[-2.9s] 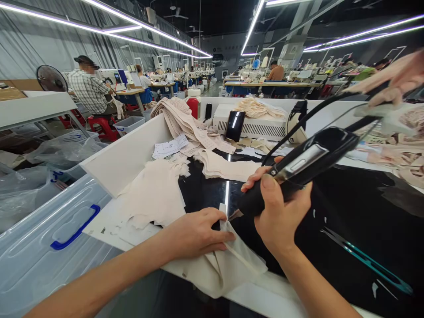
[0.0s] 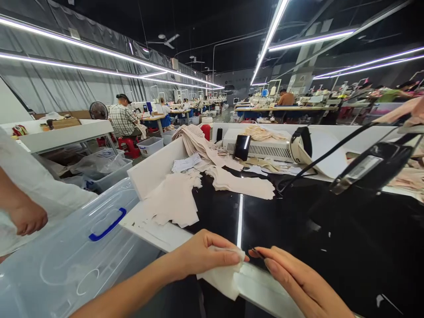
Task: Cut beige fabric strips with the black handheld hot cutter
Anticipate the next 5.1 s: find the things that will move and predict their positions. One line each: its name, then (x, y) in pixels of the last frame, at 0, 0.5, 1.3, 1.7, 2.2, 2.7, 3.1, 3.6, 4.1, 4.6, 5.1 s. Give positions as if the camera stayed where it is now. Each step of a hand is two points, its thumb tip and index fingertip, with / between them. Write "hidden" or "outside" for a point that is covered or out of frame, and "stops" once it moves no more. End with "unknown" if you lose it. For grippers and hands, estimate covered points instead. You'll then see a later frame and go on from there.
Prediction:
teal thread snips: (261, 256) (247, 265) (243, 268) (242, 267) (239, 268) (239, 269) (237, 269) stops
beige fabric piece: (224, 276) (220, 284) (219, 286) (219, 286) (219, 288) (219, 290) (220, 292) (221, 294) stops
left hand: (246, 260)/(247, 262) (243, 273)/(245, 273) (241, 274)/(242, 277) (241, 275)/(241, 279) (241, 275)/(238, 284) (241, 279)/(239, 286) (243, 279)/(224, 287) (245, 282)/(233, 292) (247, 283)/(228, 288) (245, 286)/(227, 291) (242, 288)/(227, 289)
right hand: (265, 261)/(249, 252) (252, 269)/(239, 270) (249, 267)/(238, 276) (249, 267)/(239, 276) (244, 267)/(233, 271) (245, 271)/(236, 278) (244, 273)/(233, 277) (241, 269)/(236, 284) (242, 268)/(237, 286) (243, 270)/(236, 282) (244, 272)/(235, 282)

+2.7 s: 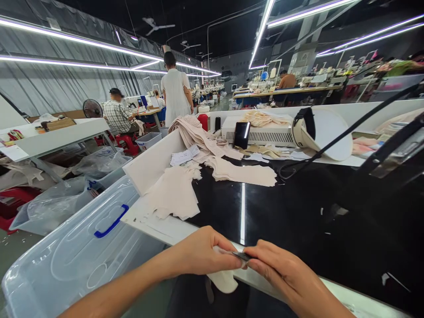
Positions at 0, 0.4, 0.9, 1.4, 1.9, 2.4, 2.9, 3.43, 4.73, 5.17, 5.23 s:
beige fabric piece: (223, 278) (224, 280) (225, 282) (224, 282) (225, 283) (225, 284) (225, 284) (225, 285) hidden (227, 251) (221, 247)
left hand: (245, 267)/(243, 273) (246, 267)/(228, 275) (248, 269)/(236, 279) (250, 271)/(232, 276) (249, 273)/(231, 279) (246, 275)/(231, 277) (249, 273)/(229, 273) (248, 273)/(229, 274) (257, 269)/(255, 258) (243, 242)/(242, 240) (233, 235)/(232, 234)
right hand: (248, 258)/(239, 265) (247, 260)/(237, 264) (244, 257)/(240, 271) (245, 256)/(241, 272) (246, 258)/(240, 269) (247, 259)/(239, 269) (243, 257)/(239, 274) (243, 256)/(244, 276) unknown

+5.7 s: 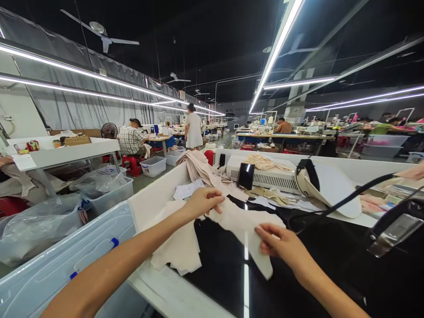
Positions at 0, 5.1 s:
beige fabric piece: (240, 226) (249, 217)
left hand: (225, 200)/(225, 203) (252, 284)/(251, 281)

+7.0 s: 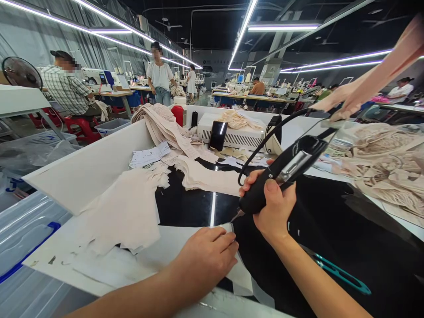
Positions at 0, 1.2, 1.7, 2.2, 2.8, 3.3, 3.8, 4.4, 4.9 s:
black handheld hot cutter: (284, 172) (281, 176) hidden hidden (287, 174) (296, 170) (288, 173) (283, 174) (280, 175)
beige fabric piece: (202, 250) (199, 249) (197, 234) (196, 246) stops
left hand: (238, 254)/(237, 246) (239, 254)/(238, 244) (242, 260)/(232, 251) (240, 253)/(232, 247) (237, 249)/(233, 242) stops

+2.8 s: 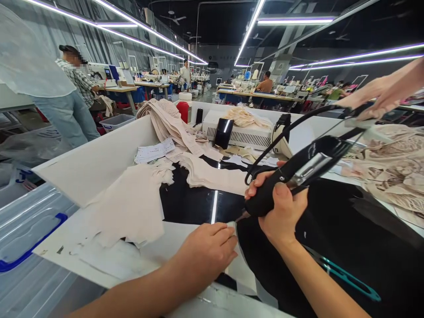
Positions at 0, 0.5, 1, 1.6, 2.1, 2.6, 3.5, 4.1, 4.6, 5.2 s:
black handheld hot cutter: (297, 174) (307, 170) (298, 173) (294, 174) (290, 176) (290, 176) (366, 215) (389, 223) (385, 223) (374, 224)
beige fabric piece: (199, 245) (198, 245) (198, 244) (199, 245) (198, 245) (201, 243) (204, 238) (187, 230) (192, 234) (189, 232)
left hand: (240, 248)/(237, 240) (239, 247)/(237, 241) (239, 247)/(236, 240) (235, 245)/(233, 247) (237, 246)/(236, 242) (237, 247)/(235, 241) (215, 234)/(219, 227) (238, 242)/(234, 247) (250, 265)/(249, 262) (247, 270)/(245, 254)
right hand: (273, 180)/(275, 171) (281, 178)/(281, 169) (272, 180)/(277, 168) (267, 180)/(276, 167) (263, 182)/(272, 168) (261, 182)/(269, 171) (303, 214)/(322, 198) (320, 225)/(336, 206) (316, 222)/(335, 207) (311, 223)/(331, 206)

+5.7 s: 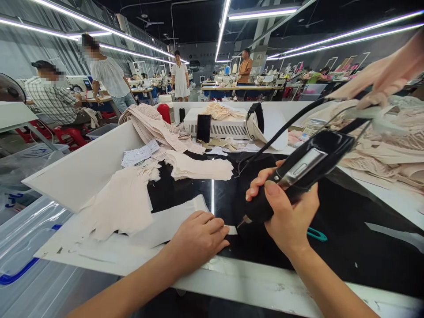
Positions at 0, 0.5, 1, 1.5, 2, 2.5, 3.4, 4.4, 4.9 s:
black handheld hot cutter: (298, 174) (291, 174) (295, 177) (301, 177) (300, 178) (285, 169) (288, 173) (295, 178) (291, 177)
beige fabric piece: (180, 219) (181, 219) (181, 219) (180, 220) (180, 220) (181, 221) (181, 220) (181, 220) (192, 218)
left hand: (229, 241)/(228, 230) (229, 242)/(228, 230) (228, 242)/(229, 231) (223, 239)/(223, 234) stops
right hand: (261, 180)/(277, 171) (254, 179)/(271, 172) (257, 184)/(273, 174) (260, 185)/(277, 174) (260, 185)/(279, 172) (249, 174)/(268, 165) (250, 177)/(270, 167) (257, 184)/(276, 172) unknown

